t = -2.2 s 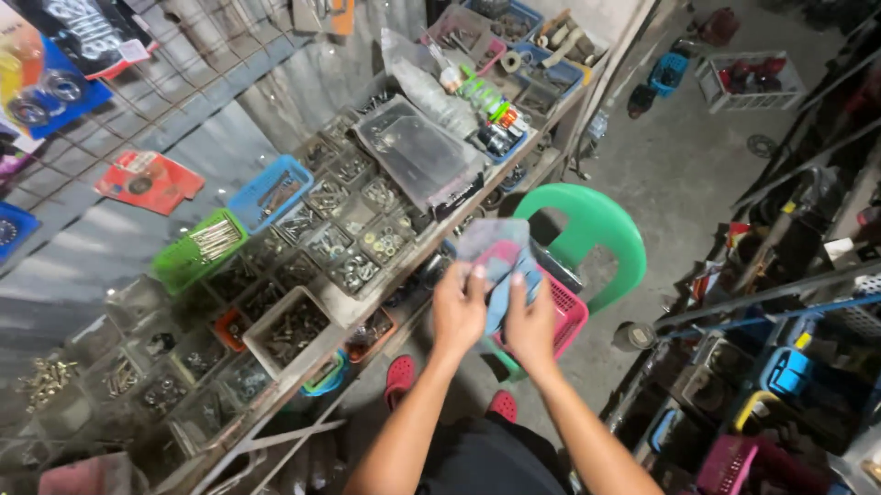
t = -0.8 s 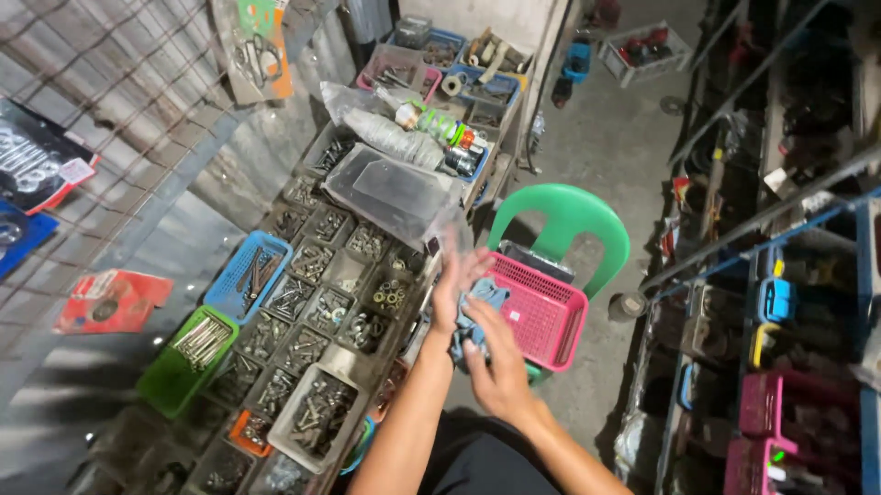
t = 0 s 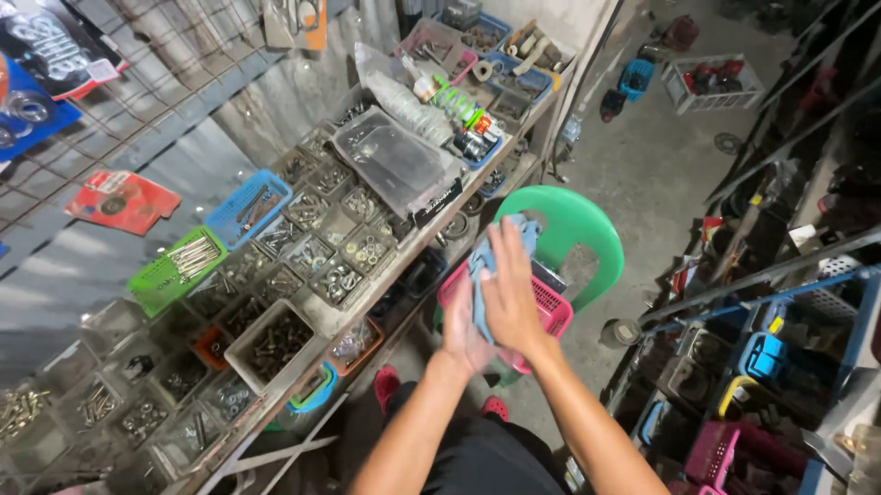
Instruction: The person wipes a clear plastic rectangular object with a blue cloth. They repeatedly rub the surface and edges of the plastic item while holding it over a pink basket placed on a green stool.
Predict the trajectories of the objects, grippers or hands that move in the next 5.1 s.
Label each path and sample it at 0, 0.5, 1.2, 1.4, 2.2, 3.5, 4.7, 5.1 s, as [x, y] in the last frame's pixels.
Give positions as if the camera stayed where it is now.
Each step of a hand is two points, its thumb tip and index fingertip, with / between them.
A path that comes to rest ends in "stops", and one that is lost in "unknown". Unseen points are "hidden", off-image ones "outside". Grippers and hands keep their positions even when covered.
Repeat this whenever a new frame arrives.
clear plastic plate: [482, 300] [415, 238] [384, 228] [389, 239] [446, 265] [381, 205] [527, 227] [519, 236]
blue cloth: [493, 268] [431, 260] [384, 247] [455, 206] [452, 242] [415, 265] [549, 241] [543, 247]
left hand: [464, 263]/[496, 261] [412, 217]/[413, 224] [387, 214]/[393, 202] [392, 229]/[405, 227] [419, 238]/[473, 237] [368, 178]/[382, 190] [515, 224]/[516, 204] [509, 239]/[507, 221]
right hand: [485, 272]/[490, 229] [433, 272]/[433, 251] [406, 241]/[401, 240] [511, 216]/[490, 209] [448, 261]/[446, 228] [409, 250]/[426, 235] [548, 238]/[556, 233] [541, 244]/[548, 240]

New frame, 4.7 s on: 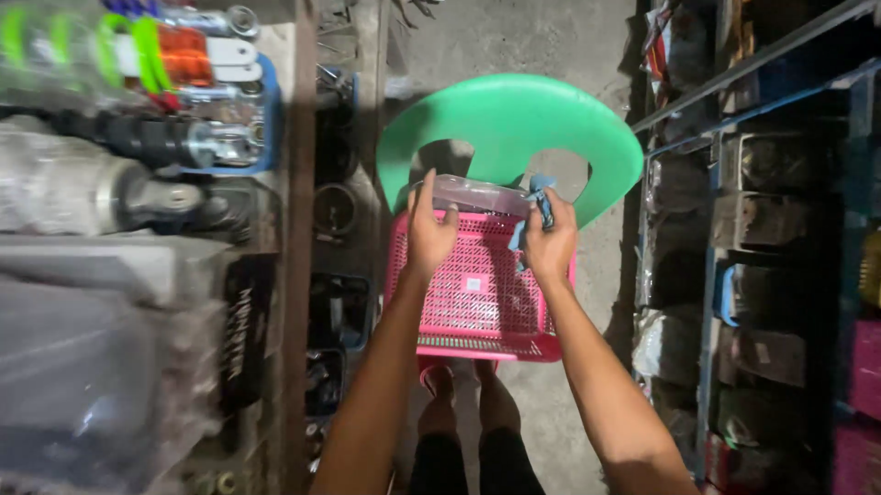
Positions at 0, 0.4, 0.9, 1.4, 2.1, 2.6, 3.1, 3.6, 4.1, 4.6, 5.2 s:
clear plastic plate: [479, 198] [471, 191] [466, 198] [530, 212] stops
clear plastic plate: [55, 371] [55, 371] [55, 371] [55, 371] [55, 371] [57, 350] [76, 372] [98, 443] outside outside outside
blue cloth: [534, 213] [520, 195] [516, 201] [542, 247] outside outside outside outside hidden hidden hidden
left hand: [455, 210]/[435, 171] [457, 206]/[436, 173] [453, 211]/[433, 183] [499, 283]/[496, 250] outside outside outside outside outside unknown
right hand: [530, 208]/[541, 189] [515, 194]/[523, 177] [514, 203]/[514, 188] [548, 257]/[571, 215] outside outside outside outside unknown

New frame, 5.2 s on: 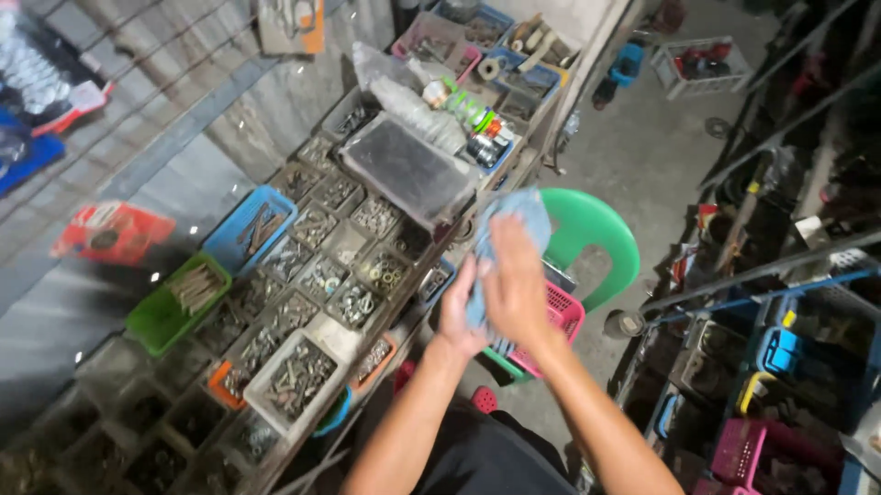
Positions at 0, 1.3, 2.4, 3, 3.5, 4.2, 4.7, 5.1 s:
clear plastic plate: [493, 268] [511, 235] [495, 283] [494, 295] [477, 284] [492, 281] [518, 293] [517, 297]
blue cloth: [509, 245] [512, 255] [544, 297] [529, 248] [497, 235] [511, 226] [561, 247] [558, 289]
left hand: [467, 258]/[495, 254] [482, 207]/[516, 218] [482, 274]/[513, 246] [479, 277]/[505, 256] [458, 241]/[494, 241] [463, 235]/[501, 242] [505, 258]/[548, 257] [517, 273]/[548, 270]
right hand: [483, 264]/[491, 221] [479, 280]/[483, 251] [530, 319]/[526, 291] [504, 260]/[505, 237] [471, 241]/[476, 229] [480, 229]/[499, 199] [530, 250]/[543, 219] [535, 313]/[538, 278]

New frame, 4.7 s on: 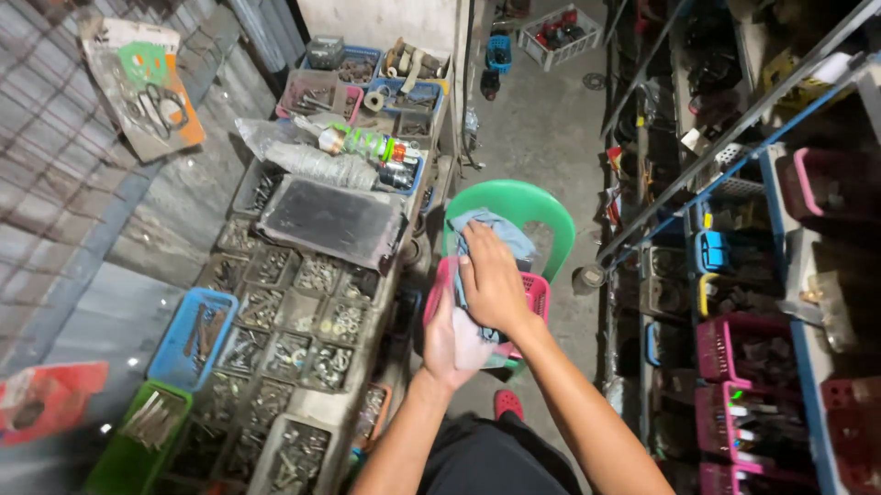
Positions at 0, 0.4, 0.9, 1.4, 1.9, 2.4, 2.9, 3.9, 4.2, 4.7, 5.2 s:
clear plastic plate: [475, 300] [488, 307] [443, 287] [397, 288] [411, 299] [435, 259] [458, 276] [434, 304] [423, 257] [478, 249] [489, 281]
blue cloth: [489, 247] [501, 285] [468, 307] [412, 271] [426, 262] [474, 291] [490, 292] [439, 254] [408, 275] [477, 260] [495, 235]
left hand: [443, 277]/[481, 261] [461, 285]/[487, 272] [411, 283]/[426, 254] [369, 270]/[406, 258] [377, 266]/[423, 259] [422, 259]/[415, 244] [425, 256]/[454, 240] [411, 263]/[448, 260] [391, 241]/[421, 219] [444, 225]/[468, 208] [474, 250]/[500, 231]
right hand: [463, 261]/[464, 228] [489, 316]/[480, 283] [457, 344]/[445, 312] [395, 298]/[389, 263] [407, 279]/[410, 248] [469, 290]/[475, 258] [492, 283]/[484, 266] [427, 228]/[452, 190] [388, 297]/[385, 267] [468, 272]/[456, 256] [492, 229]/[479, 197]

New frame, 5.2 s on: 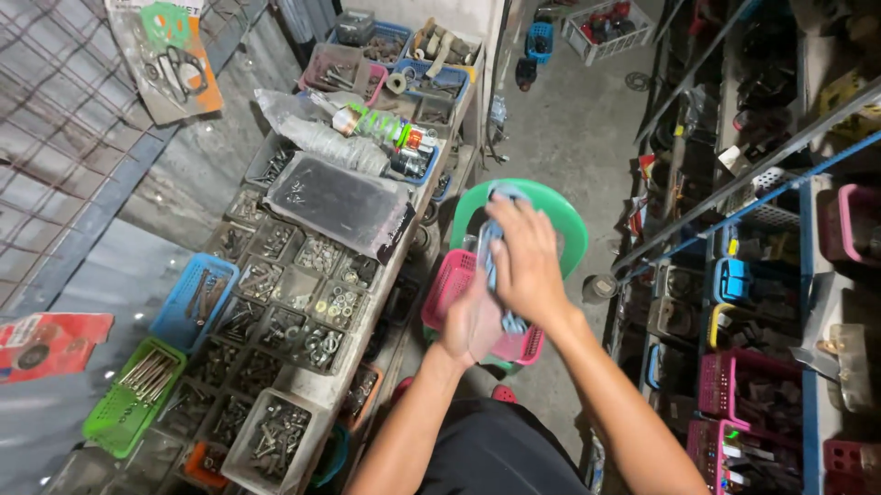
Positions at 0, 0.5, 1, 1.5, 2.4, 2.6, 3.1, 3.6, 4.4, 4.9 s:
clear plastic plate: [487, 292] [432, 325] [375, 311] [352, 332] [442, 291] [447, 292] [477, 282] [480, 252] [530, 249] [482, 261]
blue cloth: [498, 247] [453, 291] [390, 277] [376, 288] [471, 255] [457, 265] [481, 270] [479, 241] [522, 247] [478, 277]
left hand: [476, 258]/[508, 241] [451, 341]/[463, 305] [393, 342]/[397, 294] [342, 371]/[349, 319] [439, 351]/[451, 289] [454, 281]/[458, 260] [458, 249]/[486, 239] [461, 212]/[481, 205] [495, 222]/[518, 200] [453, 256]/[487, 233]
right hand: [496, 241]/[487, 205] [437, 263]/[460, 273] [392, 226]/[396, 253] [381, 235]/[379, 259] [497, 206]/[481, 233] [470, 237]/[469, 214] [479, 242]/[486, 211] [477, 213]/[492, 182] [504, 272]/[501, 226] [466, 313]/[465, 273]

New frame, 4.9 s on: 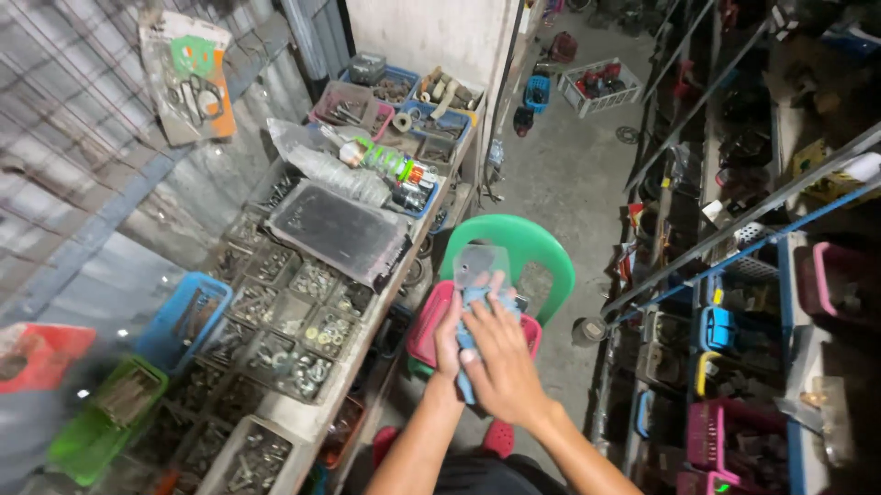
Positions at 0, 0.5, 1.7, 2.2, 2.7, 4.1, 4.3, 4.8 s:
clear plastic plate: [482, 302] [432, 327] [514, 321] [480, 284] [353, 280] [447, 294] [461, 299] [430, 294]
blue cloth: [478, 319] [453, 351] [538, 312] [506, 351] [403, 343] [492, 323] [512, 328] [468, 335]
left hand: [453, 296]/[487, 276] [413, 314]/[434, 306] [499, 312]/[500, 325] [463, 279]/[460, 287] [374, 255]/[319, 239] [449, 294]/[450, 248] [457, 284]/[455, 265] [423, 288]/[415, 289]
right hand: [464, 354]/[465, 314] [476, 316]/[467, 298] [561, 263]/[544, 263] [509, 312]/[503, 322] [391, 330]/[406, 335] [487, 337]/[523, 297] [499, 342]/[530, 299] [460, 327]/[464, 322]

